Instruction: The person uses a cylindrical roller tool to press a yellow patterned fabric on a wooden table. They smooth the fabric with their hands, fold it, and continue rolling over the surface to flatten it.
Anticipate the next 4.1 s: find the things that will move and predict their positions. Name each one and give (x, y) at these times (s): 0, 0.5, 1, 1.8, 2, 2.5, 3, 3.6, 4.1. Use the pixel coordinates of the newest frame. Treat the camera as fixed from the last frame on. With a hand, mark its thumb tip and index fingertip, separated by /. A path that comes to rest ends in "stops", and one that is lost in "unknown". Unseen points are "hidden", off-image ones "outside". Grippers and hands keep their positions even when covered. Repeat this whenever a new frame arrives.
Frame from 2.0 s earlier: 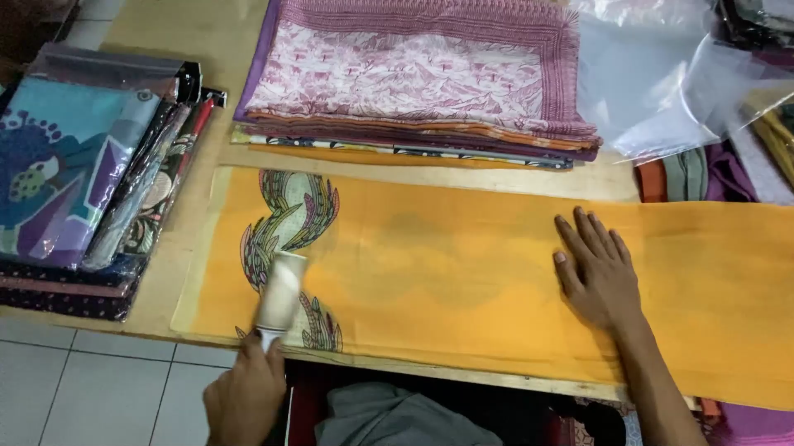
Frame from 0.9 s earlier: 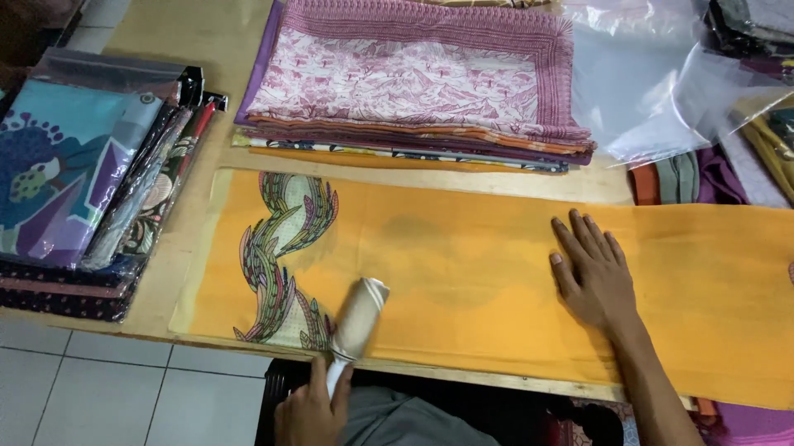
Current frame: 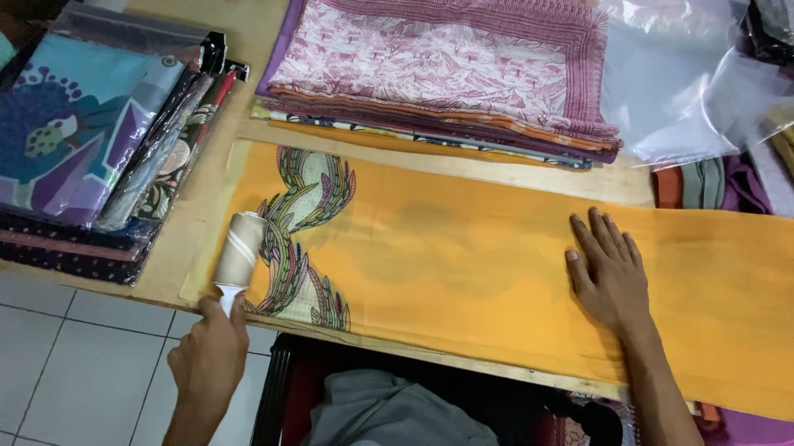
lint roller with white handle: (238, 258) (192, 251) (362, 307) (302, 281) (278, 274) (210, 262) (280, 252) (454, 282) (398, 238)
left hand: (242, 302)/(218, 320) (194, 296)/(177, 315) (349, 363)/(332, 356) (299, 338)/(277, 346) (279, 332)/(257, 341) (215, 317)/(196, 332) (286, 320)/(286, 318) (428, 324)/(407, 322) (383, 283)/(362, 286)

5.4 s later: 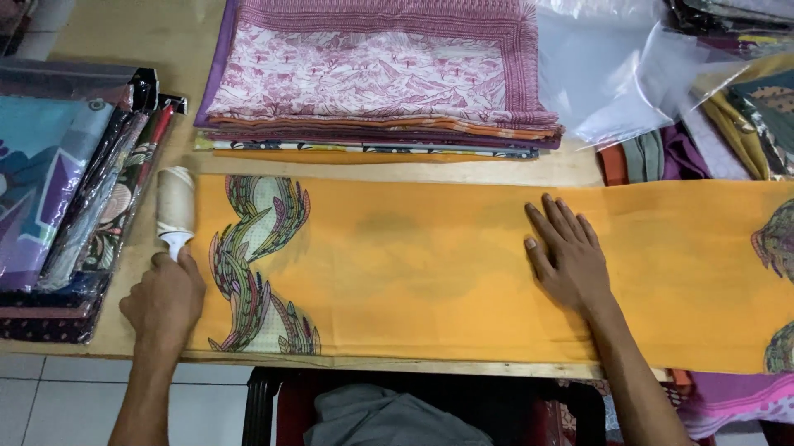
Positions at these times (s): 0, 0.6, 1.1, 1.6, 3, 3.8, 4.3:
lint roller with white handle: (175, 208) (363, 232) (297, 205) (239, 196) (346, 254) (229, 208) (168, 197)
left hand: (184, 250)/(170, 273) (355, 277)/(336, 278) (293, 250)/(273, 267) (241, 239)/(218, 257) (334, 302)/(315, 307) (226, 251)/(214, 275) (173, 242)/(161, 266)

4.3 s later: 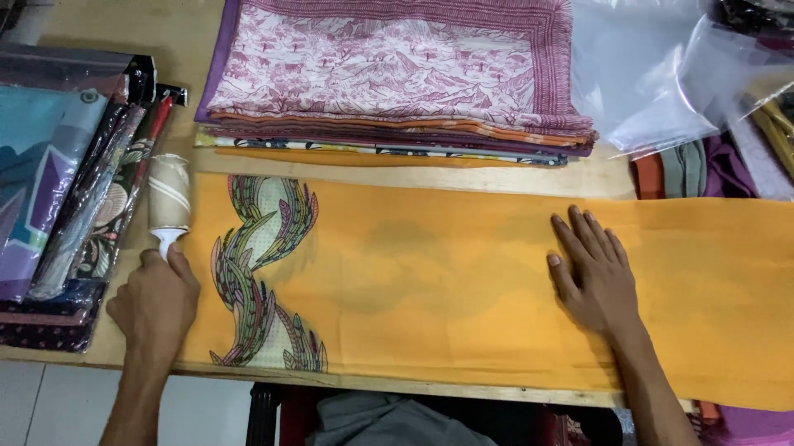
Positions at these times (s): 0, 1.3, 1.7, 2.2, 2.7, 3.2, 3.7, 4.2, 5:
lint roller with white handle: (169, 199) (190, 238) (190, 242) (342, 319) (256, 294) (166, 289) (161, 303) (351, 343) (147, 319)
left hand: (174, 249)/(162, 272) (193, 289)/(173, 309) (195, 303)/(183, 319) (330, 371)/(303, 382) (255, 348)/(221, 355) (176, 344)/(158, 368) (174, 362)/(169, 385) (338, 399)/(320, 406) (153, 372)/(148, 400)

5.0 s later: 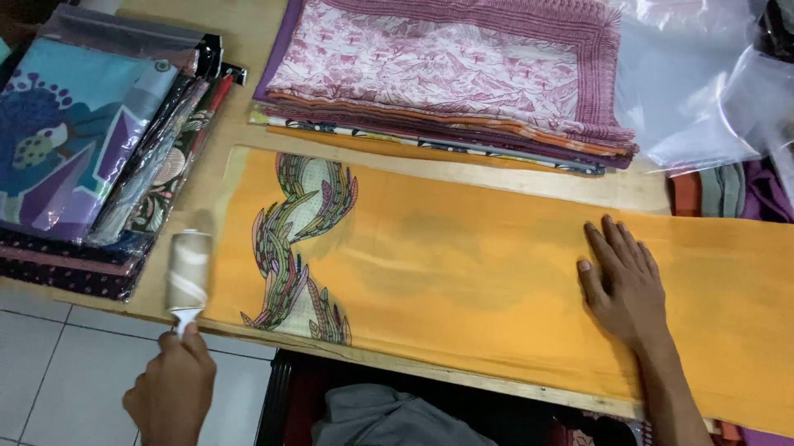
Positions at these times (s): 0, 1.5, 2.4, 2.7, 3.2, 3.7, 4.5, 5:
lint roller with white handle: (189, 279) (382, 239) (264, 188) (218, 180) (472, 256) (408, 211) (256, 166) (413, 263)
left hand: (190, 328)/(180, 356) (367, 284)/(350, 272) (259, 233)/(238, 241) (223, 224)/(198, 231) (453, 304)/(434, 294) (402, 255)/(376, 259) (257, 203)/(237, 215) (396, 311)/(379, 317)

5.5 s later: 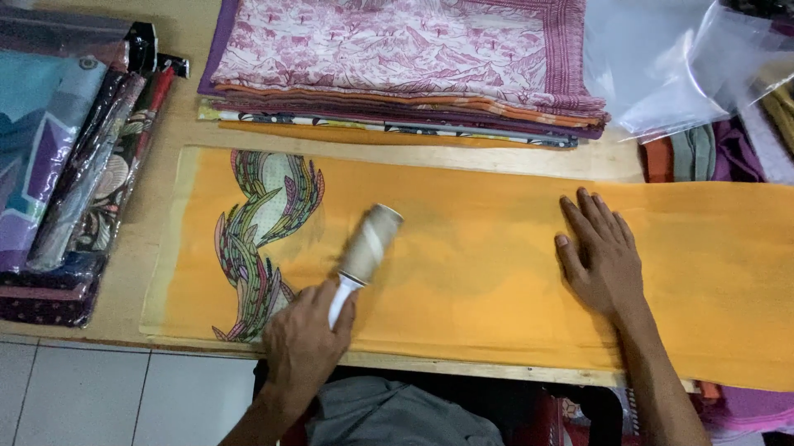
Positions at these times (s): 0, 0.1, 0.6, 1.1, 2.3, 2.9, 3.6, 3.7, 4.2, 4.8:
lint roller with white handle: (365, 253) (346, 242) (253, 217) (202, 213) (192, 267) (372, 333) (261, 301) (237, 300) (135, 298) (432, 264)
left hand: (356, 299)/(336, 291) (338, 291)/(319, 288) (251, 262)/(227, 276) (216, 262)/(188, 283) (205, 314)/(181, 330) (361, 386)/(336, 392) (268, 352)/(243, 371) (245, 349)/(233, 369) (148, 341)/(134, 384) (411, 310)/(394, 302)

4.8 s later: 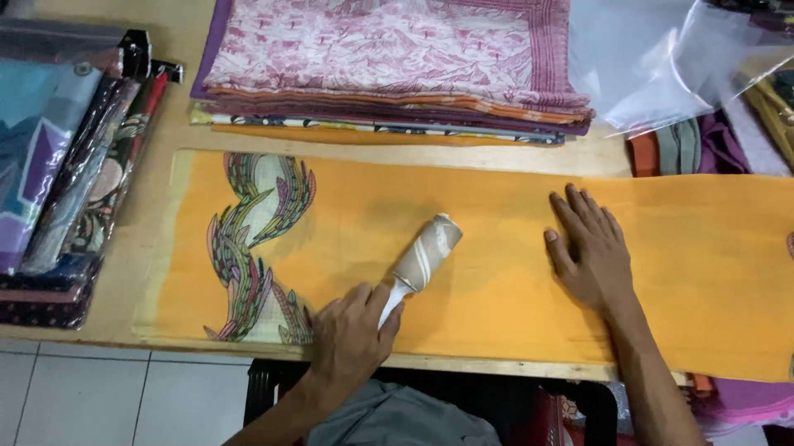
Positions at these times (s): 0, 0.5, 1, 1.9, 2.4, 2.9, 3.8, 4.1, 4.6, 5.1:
lint roller with white handle: (422, 261) (346, 224) (239, 176) (313, 188) (448, 240) (308, 191) (165, 173) (339, 226) (359, 246) (207, 199)
left hand: (402, 306)/(385, 299) (330, 273)/(315, 261) (240, 224)/(222, 235) (318, 254)/(297, 257) (433, 288)/(418, 278) (309, 237)/(292, 248) (176, 219)/(159, 221) (327, 286)/(302, 285) (337, 295)/(324, 281) (209, 244)/(195, 254)

